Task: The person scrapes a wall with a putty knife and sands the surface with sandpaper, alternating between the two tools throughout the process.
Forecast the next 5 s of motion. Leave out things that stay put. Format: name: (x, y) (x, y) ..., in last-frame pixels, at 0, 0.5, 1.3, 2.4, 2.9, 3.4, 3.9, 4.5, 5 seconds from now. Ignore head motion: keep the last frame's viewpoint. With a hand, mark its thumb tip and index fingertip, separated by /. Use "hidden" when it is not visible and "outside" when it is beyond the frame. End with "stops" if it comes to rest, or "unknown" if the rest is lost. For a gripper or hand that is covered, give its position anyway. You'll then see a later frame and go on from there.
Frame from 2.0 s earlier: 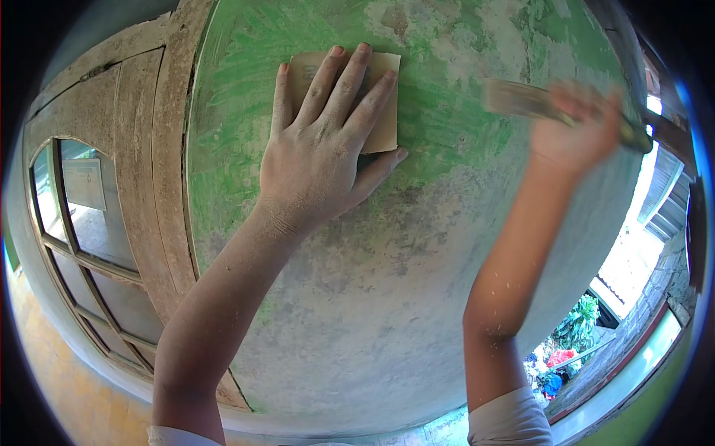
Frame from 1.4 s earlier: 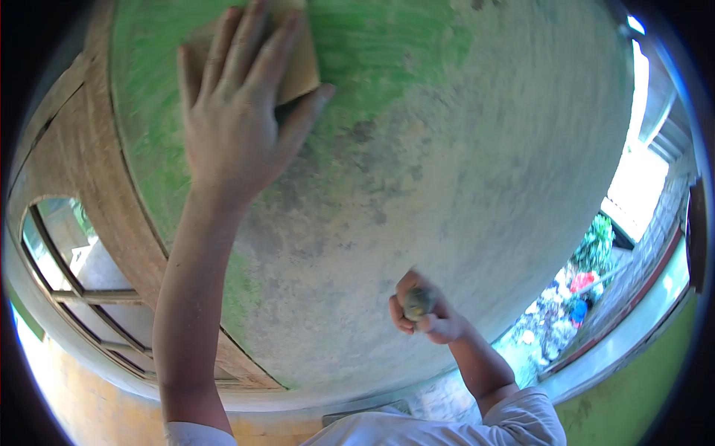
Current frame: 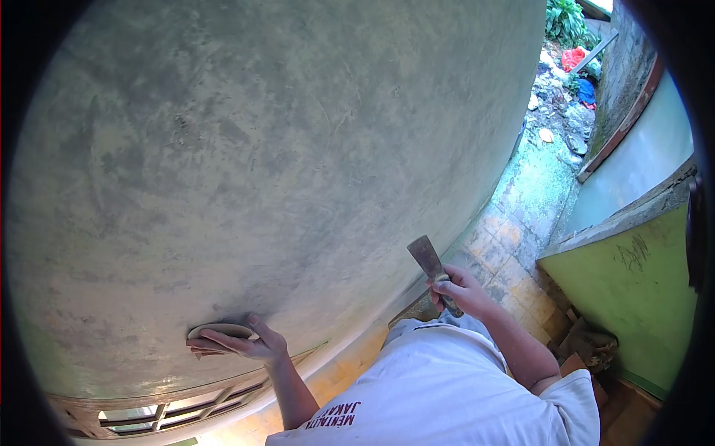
putty knife with dark handle: (437, 275) (409, 251) (404, 240) (409, 261) (404, 248) (399, 243) (410, 255) (397, 261) (378, 255)
right hand: (437, 283)/(431, 283) (397, 244)/(402, 262) (393, 234)/(401, 255) (391, 249)/(401, 269) (390, 236)/(401, 259) (385, 232)/(398, 255) (395, 240)/(407, 263) (378, 248)/(392, 270) (364, 239)/(375, 265)

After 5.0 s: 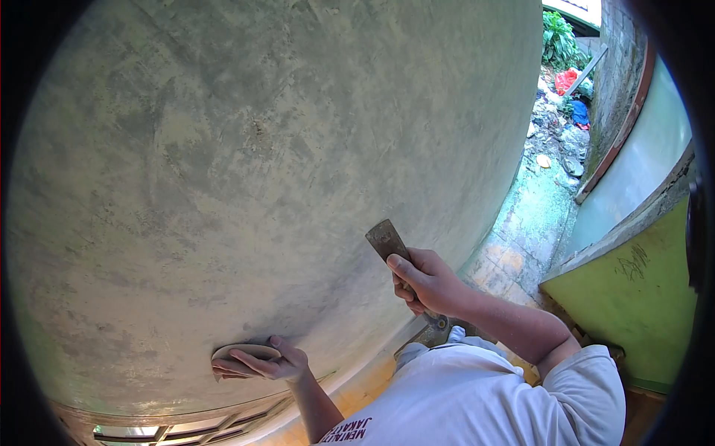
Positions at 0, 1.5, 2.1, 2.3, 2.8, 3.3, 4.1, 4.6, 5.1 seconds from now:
putty knife with dark handle: (407, 275) (395, 263) (402, 329) (405, 336) (425, 322) (434, 245) (288, 33) outside (375, 14)
right hand: (394, 261)/(403, 286) (383, 240)/(385, 267) (390, 321)/(392, 326) (405, 356)/(396, 345) (436, 370)/(417, 347) (489, 249)/(497, 191) unknown

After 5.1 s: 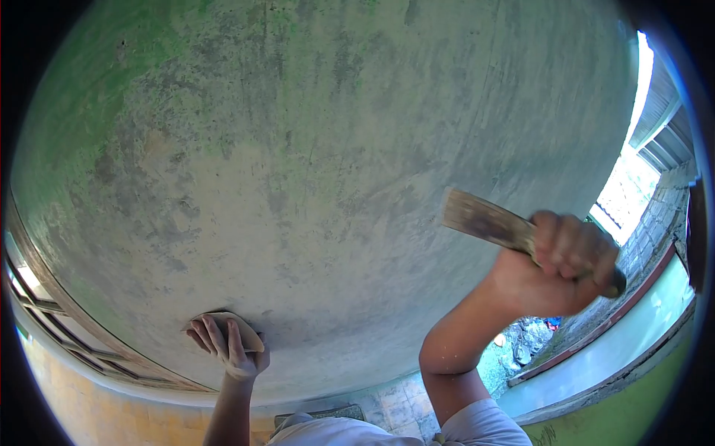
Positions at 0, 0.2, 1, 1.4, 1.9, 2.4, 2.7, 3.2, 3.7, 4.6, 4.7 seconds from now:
putty knife with dark handle: (532, 237) (517, 229) (529, 256) (504, 246) (515, 232) (544, 255) (545, 253) (525, 236) (521, 229) (534, 241) (522, 234)
right hand: (614, 251)/(584, 279) (613, 256)/(580, 281) (599, 273)/(566, 293) (598, 257)/(557, 288) (608, 251)/(572, 280) (617, 266)/(589, 292) (616, 260)/(590, 284) (609, 249)/(579, 277) (610, 247)/(587, 269) (612, 259)/(583, 274) (606, 252)/(579, 268)

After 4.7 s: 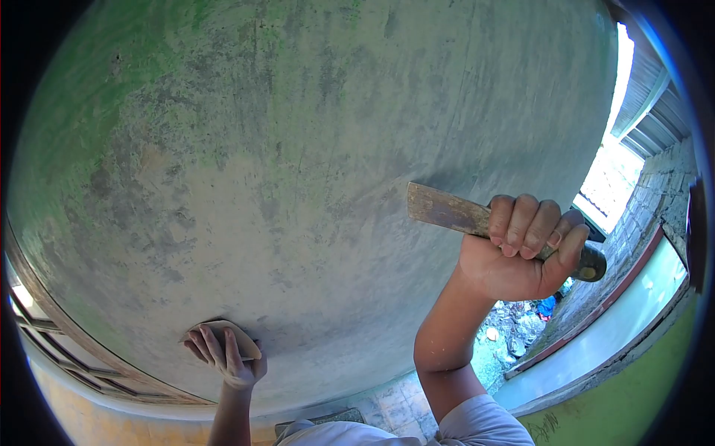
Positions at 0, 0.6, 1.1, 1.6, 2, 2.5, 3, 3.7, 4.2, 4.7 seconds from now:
putty knife with dark handle: (504, 226) (505, 234) (519, 229) (517, 233) (525, 240) (505, 239) (493, 221) (520, 221) (512, 201) (506, 206)
right hand: (587, 237)/(561, 254) (584, 239)/(560, 262) (592, 238)/(568, 258) (595, 241)/(568, 262) (596, 252)/(573, 264) (588, 253)/(556, 272) (578, 234)/(552, 249) (594, 226)/(565, 247) (596, 203)/(563, 235) (597, 216)/(562, 244)

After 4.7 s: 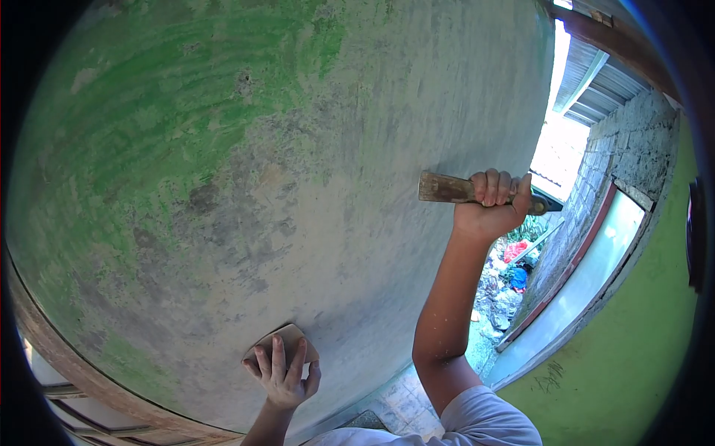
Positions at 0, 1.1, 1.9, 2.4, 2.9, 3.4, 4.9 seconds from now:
putty knife with dark handle: (484, 192) (509, 205) (503, 197) (505, 195) (494, 193) (416, 337) (476, 308)
folded sheet of sandpaper: (281, 350) (279, 350) (284, 347) (288, 347) (290, 347) (306, 306) (416, 236)
left hand: (308, 362)/(302, 341) (306, 361)/(297, 343) (311, 354)/(285, 334) (319, 344)/(290, 334) (320, 345)/(289, 333) (337, 306)/(291, 288) (438, 267)/(414, 230)
right hand: (541, 186)/(522, 206) (555, 203)/(538, 218) (537, 190)/(527, 205) (534, 190)/(525, 202) (522, 188)/(505, 193) (415, 342)/(416, 350) (481, 321)/(471, 313)

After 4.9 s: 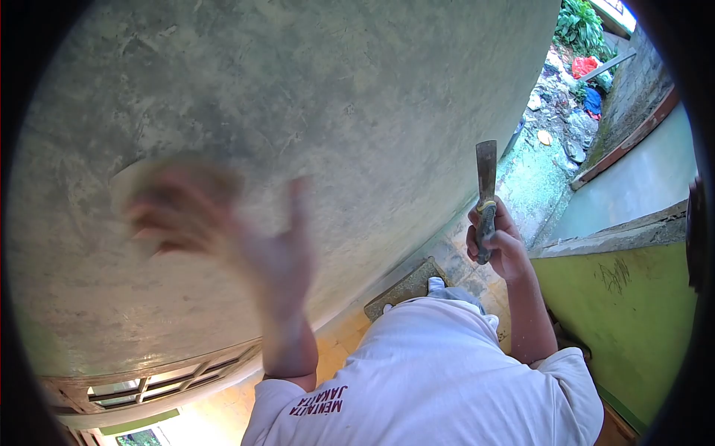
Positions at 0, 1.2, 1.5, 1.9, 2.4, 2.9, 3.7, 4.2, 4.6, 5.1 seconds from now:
putty knife with dark handle: (486, 203) (392, 235) (396, 239) (393, 240) (365, 212) (363, 232) (351, 238) (345, 252) (339, 254) (306, 288)
folded sheet of sandpaper: (179, 195) hidden hidden hidden hidden (220, 298) stops
right hand: (488, 236)/(480, 208) (375, 215)/(380, 234) (379, 215)/(385, 235) (375, 217)/(382, 236) (350, 203)/(361, 223) (342, 215)/(351, 238) (324, 220)/(333, 245) (322, 216)/(329, 246) (316, 210)/(321, 241) (280, 244)/(288, 278)

